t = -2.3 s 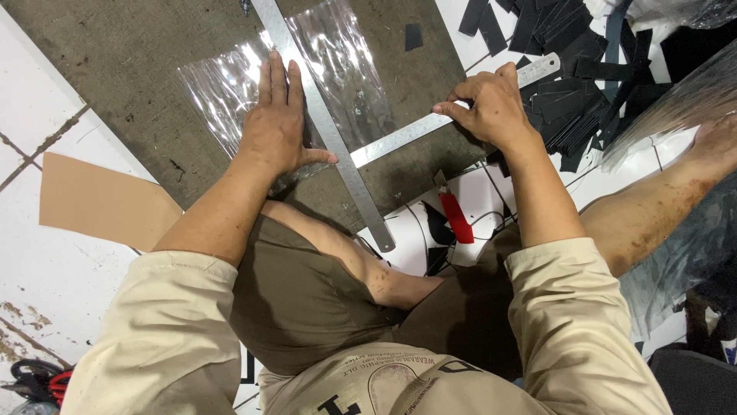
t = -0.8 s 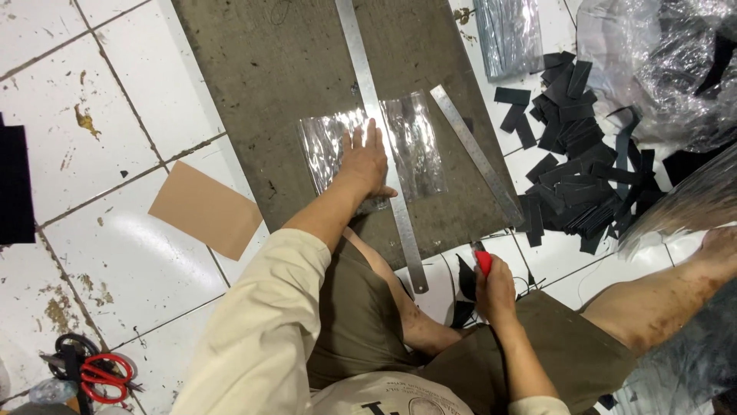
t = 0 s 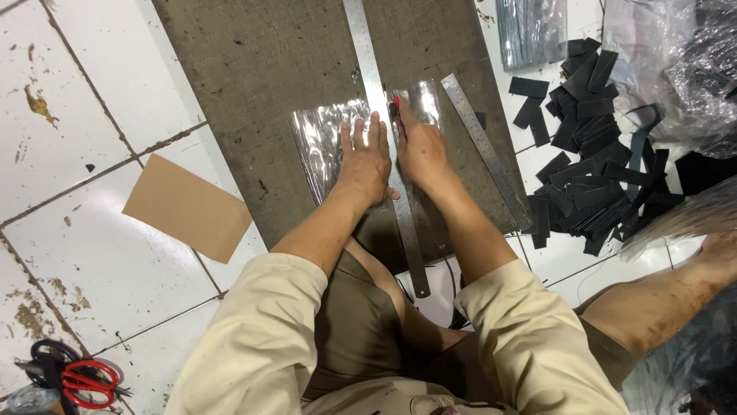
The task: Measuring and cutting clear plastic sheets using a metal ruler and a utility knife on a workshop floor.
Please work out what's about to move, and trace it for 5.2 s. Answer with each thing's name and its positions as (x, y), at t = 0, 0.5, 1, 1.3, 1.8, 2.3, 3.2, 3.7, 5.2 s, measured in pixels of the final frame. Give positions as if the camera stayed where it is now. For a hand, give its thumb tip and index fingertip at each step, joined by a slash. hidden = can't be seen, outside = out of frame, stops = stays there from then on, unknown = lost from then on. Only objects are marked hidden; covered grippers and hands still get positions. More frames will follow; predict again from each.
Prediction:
red utility knife: (397, 114) (402, 140) (424, 245) (437, 182) (391, 116) (418, 227) (395, 116) (423, 244) (477, 155)
clear plastic sheet: (366, 145) (367, 149) (367, 147) (368, 146) (361, 146) (367, 149) (365, 144) (368, 145) (343, 146)
right hand: (405, 139)/(398, 94) (404, 156)/(407, 129) (428, 275)/(429, 234) (436, 204)/(438, 172) (404, 130)/(393, 105) (425, 257)/(423, 215) (406, 136)/(396, 104) (434, 272)/(429, 235) (448, 172)/(454, 167)

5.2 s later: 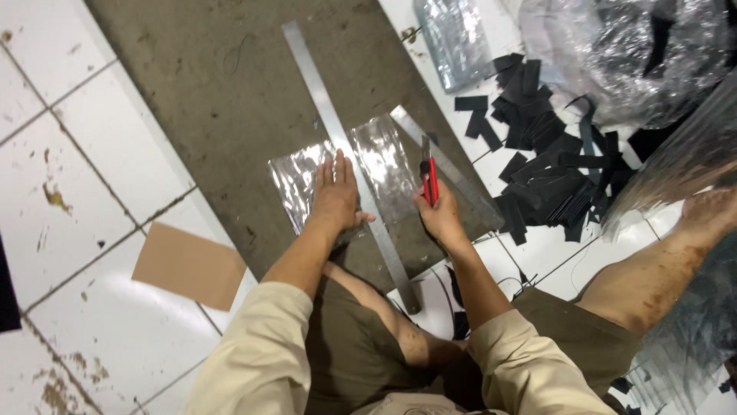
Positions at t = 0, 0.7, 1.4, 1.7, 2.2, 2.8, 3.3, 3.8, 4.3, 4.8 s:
long steel ruler: (349, 164) (351, 166) (350, 162) (350, 159) (355, 159) (382, 140) (345, 146) (337, 151) (335, 153) (338, 165)
red utility knife: (430, 175) (547, 2) (514, 70) (477, 241) (489, 254) (477, 272) stops
clear plastic sheet: (313, 190) (316, 190) (313, 186) (314, 187) (323, 185) (356, 179) (361, 176) (361, 176) (360, 178) (356, 180)
clear plastic piece: (386, 168) outside (458, 49) stops
left hand: (373, 221)/(347, 160) (374, 216)/(349, 153) (376, 215)/(348, 153) (370, 204)/(344, 153) (310, 193)/(291, 195) (348, 203)/(321, 158) (352, 205)/(332, 161) (349, 209)/(335, 160) (366, 228)/(339, 164) (359, 230)/(334, 167)
right hand: (413, 196)/(418, 191) (513, 32)/(525, 22) (500, 89)/(508, 80) (470, 248)/(482, 238) (476, 253)/(496, 240) (417, 267)/(426, 245) (389, 280)/(397, 252) (386, 283)/(391, 254) (382, 284)/(390, 253) (442, 184)/(452, 168)

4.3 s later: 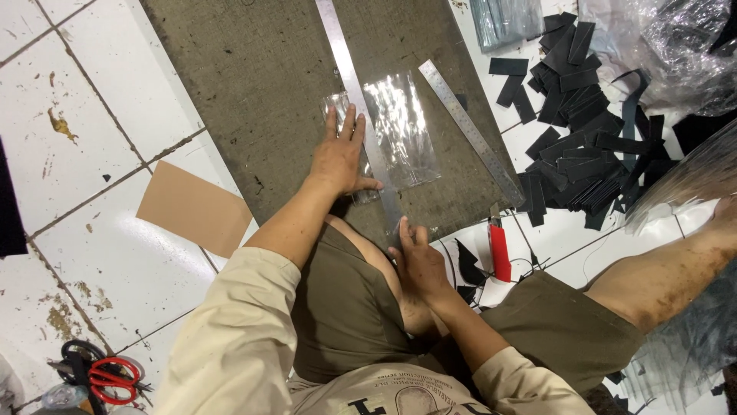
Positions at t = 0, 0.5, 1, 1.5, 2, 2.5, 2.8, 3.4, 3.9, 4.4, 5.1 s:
long steel ruler: (357, 107) (359, 121) stops
short steel ruler: (472, 133) (465, 134) (489, 167) (478, 166) (479, 165) (478, 165) (478, 166) (480, 166) (438, 180) stops
left hand: (382, 190)/(360, 118) (374, 192)/(355, 121) (371, 198)/(355, 117) (370, 202)/(353, 116) (370, 211)/(352, 117) (372, 209)/(352, 117) (373, 209)/(351, 116) (370, 193)/(355, 120) stops
right hand: (392, 249)/(403, 219) (467, 152)/(481, 135) (466, 167)/(485, 169) (456, 167)/(474, 166) (457, 164)/(473, 163) (455, 163)/(471, 162) (456, 165)/(471, 162) (459, 166)/(473, 165) (418, 180)/(434, 178) stops

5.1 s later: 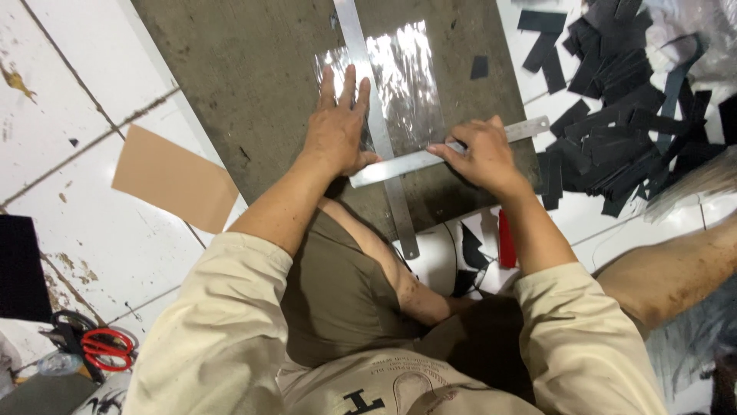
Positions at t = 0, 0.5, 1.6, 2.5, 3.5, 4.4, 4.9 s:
short steel ruler: (451, 152) (505, 33) (488, 34) (488, 33) (499, 140) (499, 139) (499, 91)
right hand: (430, 152)/(450, 151) (475, 30)/(500, 30) (458, 33)/(488, 37) (459, 33)/(488, 35) (476, 140)/(498, 141) (476, 139)/(498, 140) (501, 99)/(506, 91)

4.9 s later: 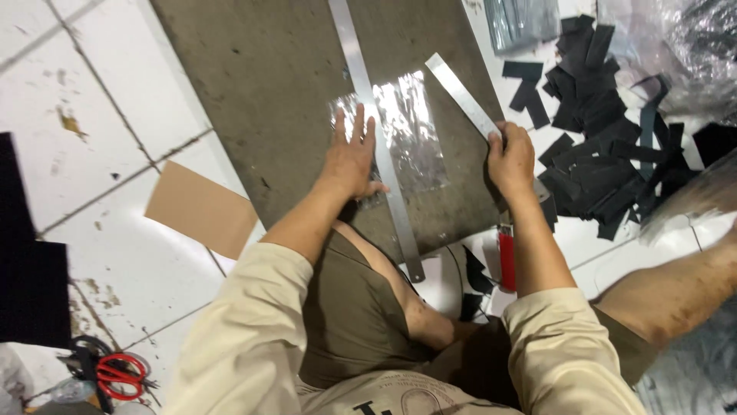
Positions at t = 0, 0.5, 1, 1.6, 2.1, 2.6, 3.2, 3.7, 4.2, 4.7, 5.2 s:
red utility knife: (507, 257) (507, 243) (419, 144) (384, 113) (411, 223) (399, 134) (391, 150) (414, 232) (383, 109) (406, 207) (401, 139)
right hand: (491, 135)/(495, 127) (494, 247)/(508, 236) (419, 171)/(422, 140) (394, 132)/(386, 104) (419, 255)/(417, 216) (407, 158)/(400, 126) (400, 173)/(389, 141) (431, 263)/(421, 226) (395, 132)/(385, 100) (410, 233)/(408, 194) (404, 158)/(400, 128)

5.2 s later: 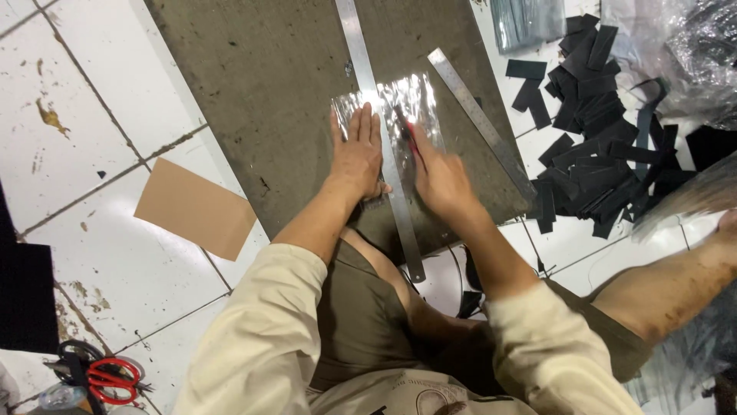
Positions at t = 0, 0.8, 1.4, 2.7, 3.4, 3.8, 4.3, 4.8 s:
long steel ruler: (374, 112) (377, 113) (375, 111) (378, 112) (382, 109) (382, 109) (381, 87) (413, 117)
red utility knife: (412, 136) (420, 232) (389, 101) (512, 197) stops
clear plastic sheet: (387, 137) (389, 138) (386, 138) (363, 146) (366, 141) (366, 142) (369, 128) (377, 124)
clear plastic piece: hidden hidden hidden (420, 131) outside outside outside outside
left hand: (388, 193)/(374, 118) (388, 193)/(373, 114) (391, 193)/(376, 119) (391, 189)/(379, 115) (395, 185)/(385, 105) (395, 184)/(383, 104) (395, 150)/(366, 81) (377, 128)/(345, 108)
right hand: (417, 157)/(413, 125) (436, 266)/(430, 229) (405, 128)/(391, 92) (432, 162)/(450, 143) outside (574, 2)/outside (400, 235)/(419, 198) (456, 235)/(472, 216)

